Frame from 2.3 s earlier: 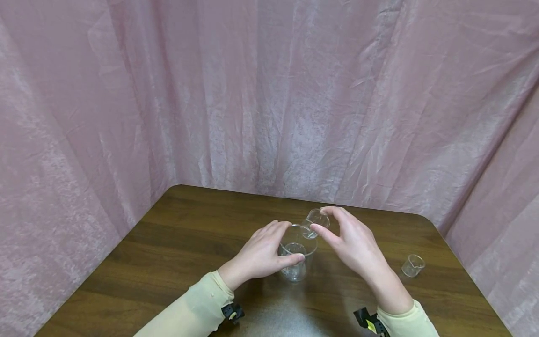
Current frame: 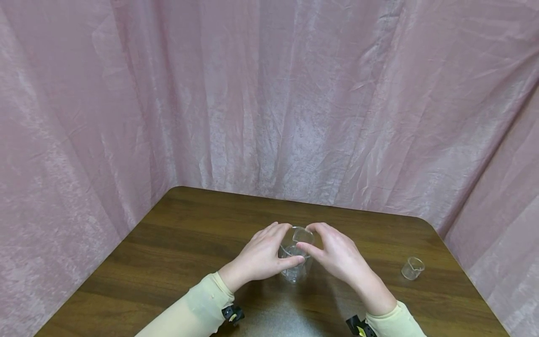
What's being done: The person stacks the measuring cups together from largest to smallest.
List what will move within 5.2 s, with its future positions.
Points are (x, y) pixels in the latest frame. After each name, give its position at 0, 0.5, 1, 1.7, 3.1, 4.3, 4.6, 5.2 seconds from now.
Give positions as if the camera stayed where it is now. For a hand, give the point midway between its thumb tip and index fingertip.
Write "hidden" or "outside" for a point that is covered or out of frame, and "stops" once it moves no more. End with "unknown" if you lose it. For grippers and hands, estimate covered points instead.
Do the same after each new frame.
medium clear glass measuring cup: (302, 243) (301, 244) (300, 246) (298, 249) (296, 255) (294, 261) stops
right hand: (300, 236) (299, 238) (297, 238) (296, 242) (294, 251) stops

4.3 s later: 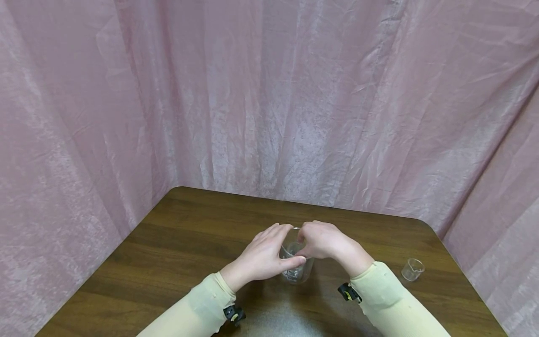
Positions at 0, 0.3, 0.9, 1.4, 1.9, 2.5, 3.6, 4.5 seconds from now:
right hand: (296, 253) (297, 253) (296, 253) (294, 250) (295, 245) (298, 240) (307, 231) (316, 230)

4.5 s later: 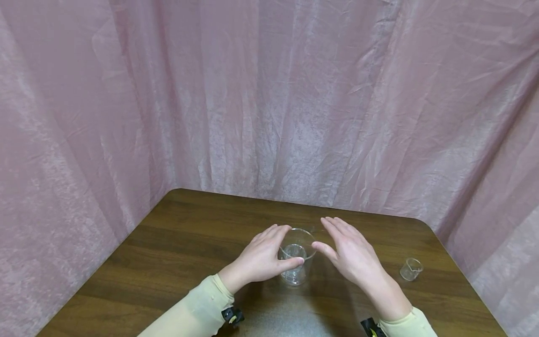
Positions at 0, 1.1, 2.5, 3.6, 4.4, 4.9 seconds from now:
right hand: (315, 230) (337, 233) (364, 231) (381, 233) (389, 240) (394, 245)

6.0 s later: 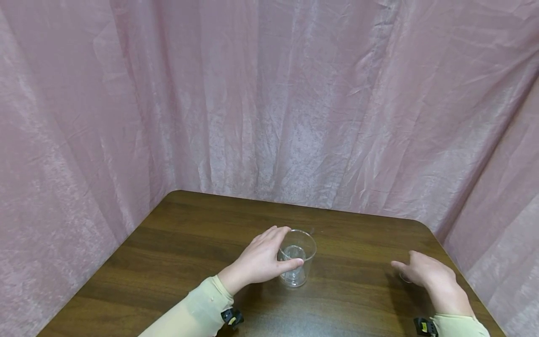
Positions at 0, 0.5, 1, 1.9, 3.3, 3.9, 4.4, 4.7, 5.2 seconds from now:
smallest clear glass measuring cup: (407, 274) (409, 273) (407, 273) hidden (390, 259) (382, 254) (374, 249) (366, 244) (355, 239)
right hand: (398, 259) (406, 273) (403, 275) unknown

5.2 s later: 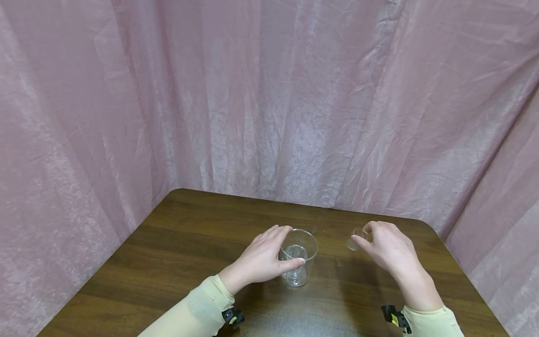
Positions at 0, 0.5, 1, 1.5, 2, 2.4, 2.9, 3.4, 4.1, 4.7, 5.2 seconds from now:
smallest clear glass measuring cup: (357, 240) (348, 237) (339, 231) (331, 228) (321, 225) (313, 227) (306, 232) (302, 238) (300, 243) (300, 247) (300, 249)
right hand: (356, 235) (346, 232) (339, 228) (330, 225) (322, 220) (313, 223) (304, 227) (299, 233) (299, 237) (298, 242) (297, 244)

